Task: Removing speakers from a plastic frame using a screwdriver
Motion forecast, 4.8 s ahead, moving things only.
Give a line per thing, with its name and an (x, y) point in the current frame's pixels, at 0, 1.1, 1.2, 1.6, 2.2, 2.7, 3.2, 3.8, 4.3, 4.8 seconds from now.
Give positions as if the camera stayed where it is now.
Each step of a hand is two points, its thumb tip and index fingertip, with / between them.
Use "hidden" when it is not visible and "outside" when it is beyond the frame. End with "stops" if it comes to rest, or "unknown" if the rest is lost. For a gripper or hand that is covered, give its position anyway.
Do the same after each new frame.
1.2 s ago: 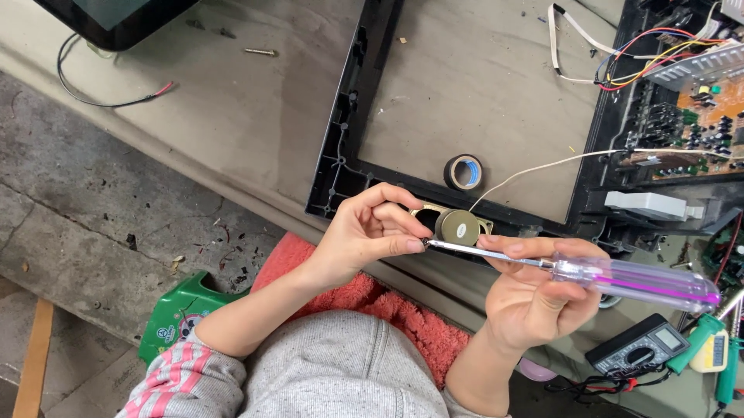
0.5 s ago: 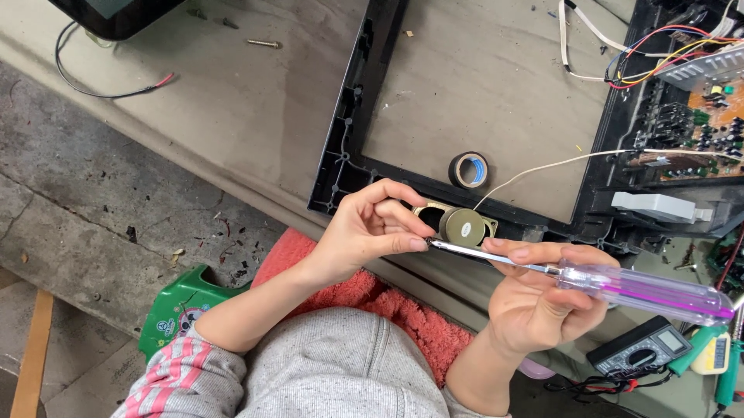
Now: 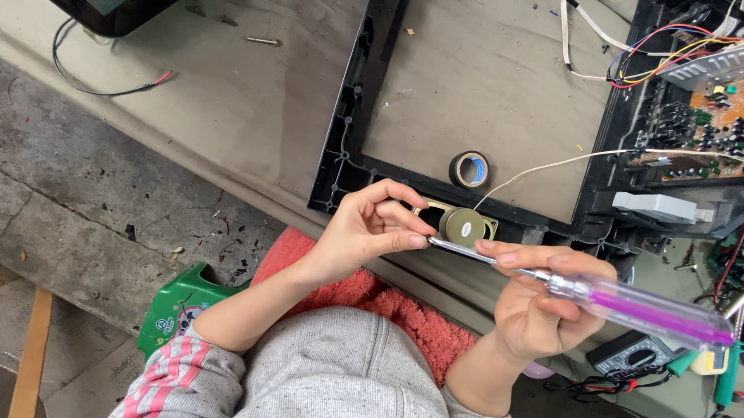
purple-handled screwdriver: (593, 293) (509, 230) (500, 227) (488, 227) (482, 219) (475, 223) (476, 229) (472, 248) (476, 249) (482, 252)
left hand: (422, 242)/(423, 209) (412, 228)/(429, 206) (412, 225)/(424, 208) (410, 222)/(423, 206) (431, 232)/(434, 211) (432, 235)/(432, 219) (434, 246)/(433, 225) (431, 240)/(431, 232) (433, 237)/(435, 236) (435, 238)/(442, 238)
right hand: (568, 301)/(559, 264) (471, 240)/(471, 215) (455, 234)/(462, 209) (442, 229)/(453, 208) (430, 227)/(462, 201) (421, 227)/(457, 207) (432, 234)/(478, 213) (423, 255)/(476, 225) (427, 258)/(469, 216) (442, 256)/(470, 209)

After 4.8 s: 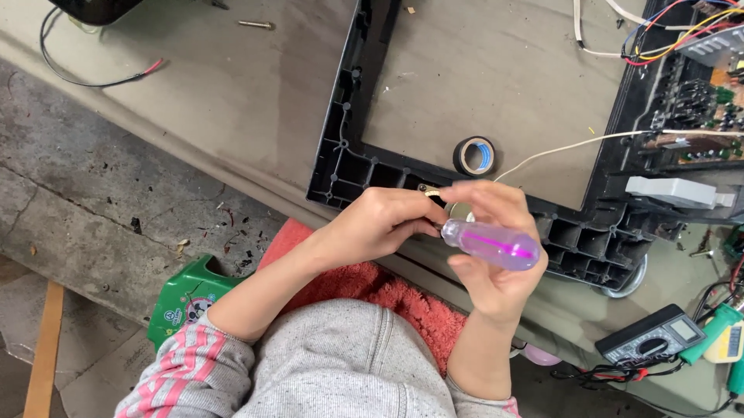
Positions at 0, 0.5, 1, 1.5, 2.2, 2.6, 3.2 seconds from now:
purple-handled screwdriver: (487, 243) (497, 234) (485, 232) (472, 234) (484, 232) (523, 231) hidden
left hand: (438, 228)/(445, 228) (442, 221)/(450, 224) (444, 225)/(448, 222) (440, 228)/(444, 222) (446, 213)/(473, 193) (556, 251)/(587, 211) (590, 254)/(532, 296)
right hand: (445, 248)/(474, 198) (459, 250)/(486, 206) (469, 254)/(490, 204) (435, 241)/(480, 214) (438, 222)/(485, 220) unknown

